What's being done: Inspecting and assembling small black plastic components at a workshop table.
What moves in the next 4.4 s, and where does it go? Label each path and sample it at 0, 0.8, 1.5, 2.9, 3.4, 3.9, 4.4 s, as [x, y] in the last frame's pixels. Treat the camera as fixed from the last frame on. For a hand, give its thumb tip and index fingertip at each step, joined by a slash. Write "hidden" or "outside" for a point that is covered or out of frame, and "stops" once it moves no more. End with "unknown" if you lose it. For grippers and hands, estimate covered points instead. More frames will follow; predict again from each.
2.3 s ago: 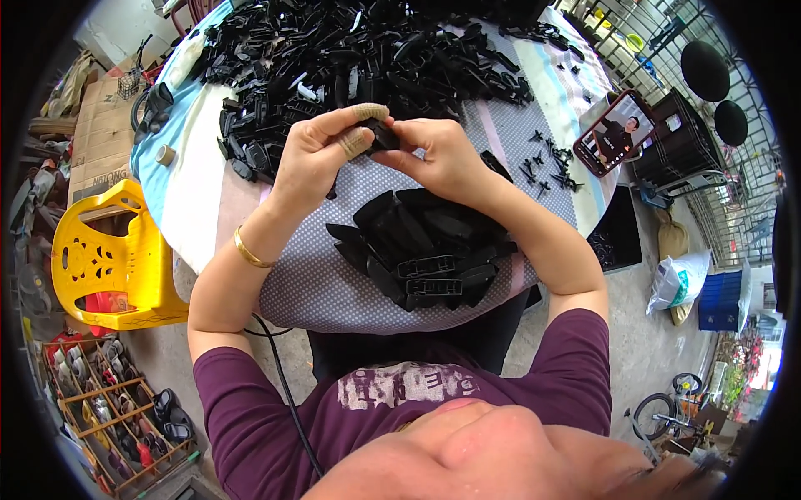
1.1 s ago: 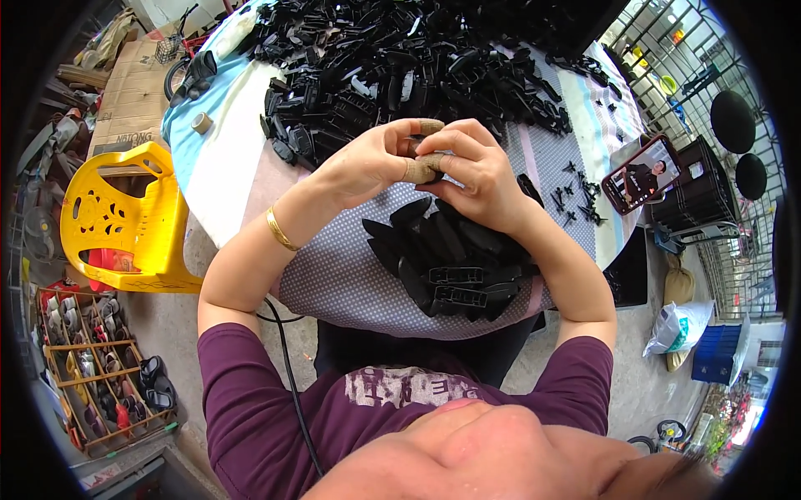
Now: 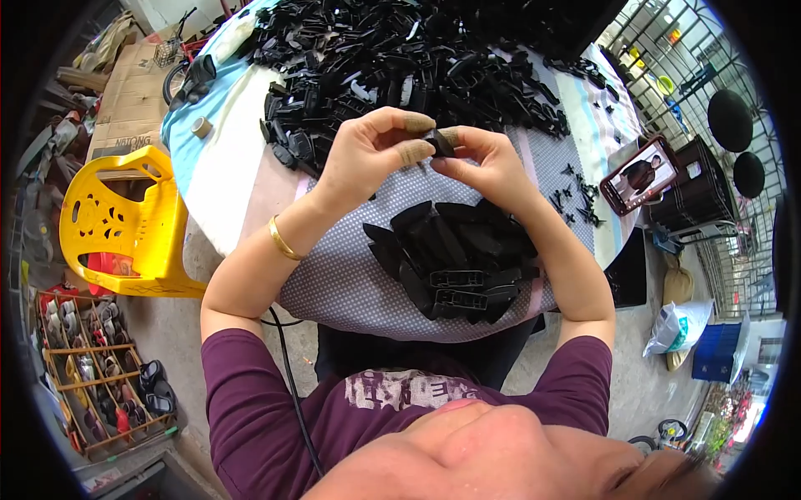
black oval plastic shell: [442, 144] [430, 164] hidden hidden hidden hidden hidden
left hand: [422, 151]/[426, 124] [369, 159]/[382, 137] [418, 158]/[421, 140] [416, 143]/[418, 113] [413, 135]/[419, 110] [417, 149]/[425, 120] [444, 211]/[458, 172]
right hand: [433, 169]/[426, 144] [438, 182]/[425, 157] [449, 131]/[462, 115] [437, 148]/[438, 126] [420, 153]/[431, 121] [417, 168]/[417, 140] [424, 154]/[415, 141]

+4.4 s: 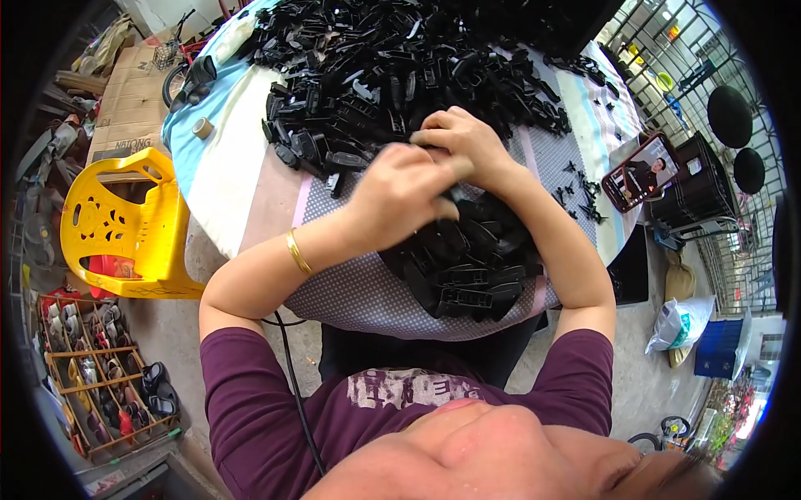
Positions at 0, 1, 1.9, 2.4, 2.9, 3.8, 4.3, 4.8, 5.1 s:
black oval plastic shell: hidden hidden [418, 126] [423, 127] [422, 132] [438, 196] stops
left hand: [449, 210]/[463, 172] [385, 121]/[387, 95] [406, 134]/[413, 119] [409, 137]/[408, 109] [415, 134]/[416, 108] [349, 190]/[362, 143] [405, 145]/[410, 114] [441, 132]/[460, 93] [432, 136]/[450, 95]
right hand: [428, 154]/[419, 141] [414, 137]/[406, 118] [424, 142]/[427, 126] [428, 147]/[429, 119] [424, 147]/[428, 117] [444, 204]/[431, 186] [455, 132]/[443, 113] [456, 130]/[458, 110] [445, 139]/[451, 112]

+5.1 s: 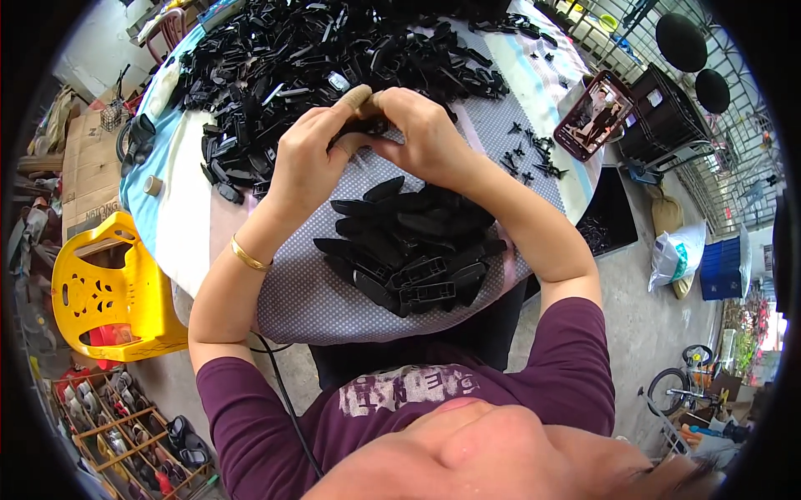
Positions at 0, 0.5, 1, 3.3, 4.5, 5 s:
black oval plastic shell: [370, 124] [413, 116] [359, 117] hidden hidden hidden
black oval plastic shell: hidden hidden hidden [365, 106] [362, 119] [371, 146]
left hand: [357, 136]/[362, 91] [356, 133]/[367, 105] [356, 129]/[358, 104] [364, 110]/[361, 86] [348, 118]/[355, 95] [384, 167]/[388, 125]
right hand: [372, 135]/[369, 107] [374, 123]/[380, 73] [372, 129]/[361, 102] [376, 127]/[369, 93] [359, 145]/[357, 125] [417, 81]/[411, 74]

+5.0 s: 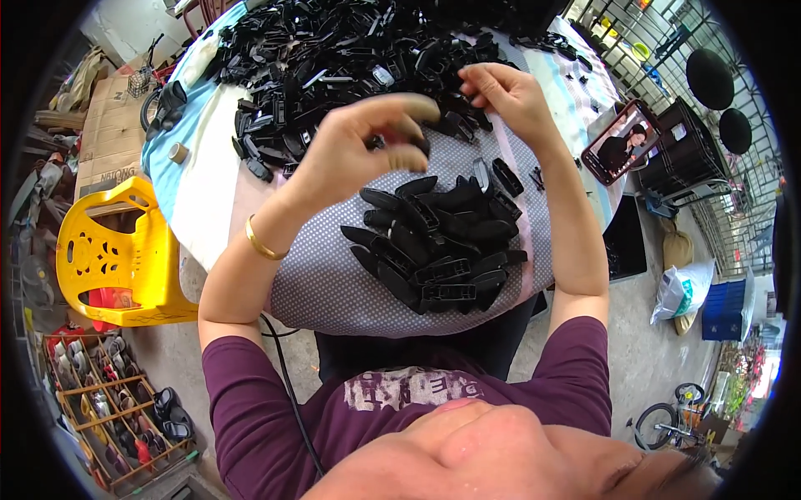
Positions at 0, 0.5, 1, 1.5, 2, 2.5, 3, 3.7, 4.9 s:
black oval plastic shell: hidden [463, 111] [418, 117] [415, 118] [407, 112] [435, 176] stops
left hand: [423, 164]/[432, 124] [393, 141]/[415, 129] [404, 117]/[406, 95] [404, 122]/[406, 97] [392, 109]/[404, 90] [339, 162]/[363, 137] [382, 131]/[382, 115] [387, 107]/[390, 91] [392, 118]/[388, 96]
right hand: [460, 86]/[454, 78] [456, 119]/[461, 101] [426, 105]/[417, 100] [419, 109]/[417, 106] [402, 139]/[408, 126] [446, 184]/[438, 165] [440, 113]/[429, 97] [423, 110]/[409, 94] [417, 110]/[403, 101]

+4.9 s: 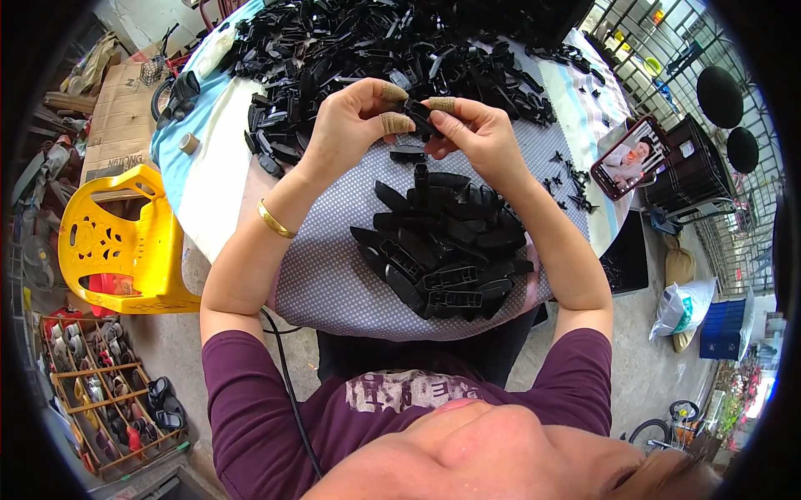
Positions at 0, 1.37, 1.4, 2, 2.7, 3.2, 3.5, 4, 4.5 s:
black oval plastic shell: [422, 119] [428, 193] [428, 193] hidden hidden hidden hidden hidden hidden
black oval plastic shell: hidden hidden hidden [473, 89] [425, 113] [417, 116] [420, 127] [408, 184] hidden
left hand: [408, 122]/[404, 100] [431, 227]/[448, 191] [433, 222]/[448, 189] [414, 144]/[416, 122] [404, 118]/[406, 88] [400, 109]/[411, 87] [404, 120]/[418, 99] [419, 170]/[419, 154] [454, 148]/[466, 132]
right hand: [433, 115]/[419, 106] [461, 116]/[444, 106] [457, 120]/[438, 109] [463, 109]/[462, 73] [433, 109]/[426, 110] [410, 133]/[418, 126] [406, 150]/[415, 140] [464, 126]/[464, 112] [495, 135]/[503, 121]

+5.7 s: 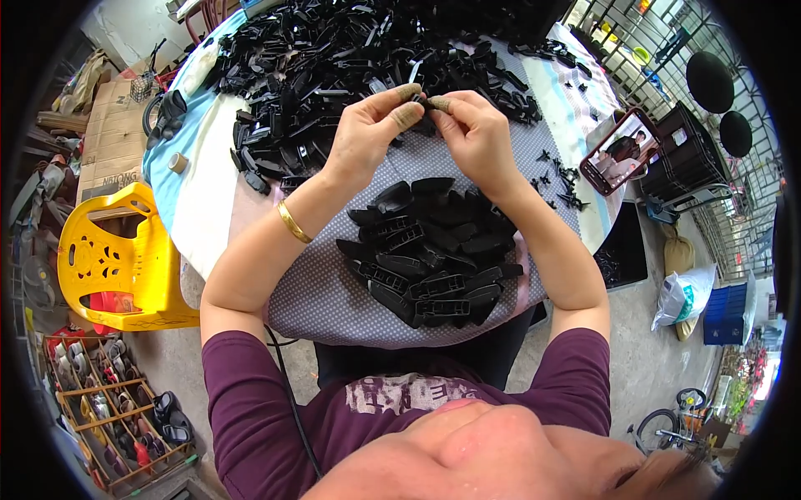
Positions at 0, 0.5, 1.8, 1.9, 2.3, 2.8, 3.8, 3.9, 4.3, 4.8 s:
black oval plastic shell: hidden hidden hidden hidden [470, 88] [462, 91] [443, 85] [441, 87] [442, 94] [470, 127]
left hand: [410, 107]/[416, 89] [411, 103]/[422, 88] [472, 131]/[484, 118] [469, 127]/[477, 114] [428, 87]/[425, 73] [442, 97]/[437, 81] [423, 85]/[425, 68] [425, 85]/[427, 68] [429, 84]/[436, 69] [460, 121]/[468, 93]
right hand: [432, 114]/[431, 102] [416, 136]/[421, 128] [502, 86]/[503, 78] [500, 84]/[500, 78] [468, 86]/[463, 74] [469, 83]/[457, 78] [448, 101]/[451, 80] [447, 103]/[451, 83] [435, 110]/[439, 97] [479, 88]/[470, 90]

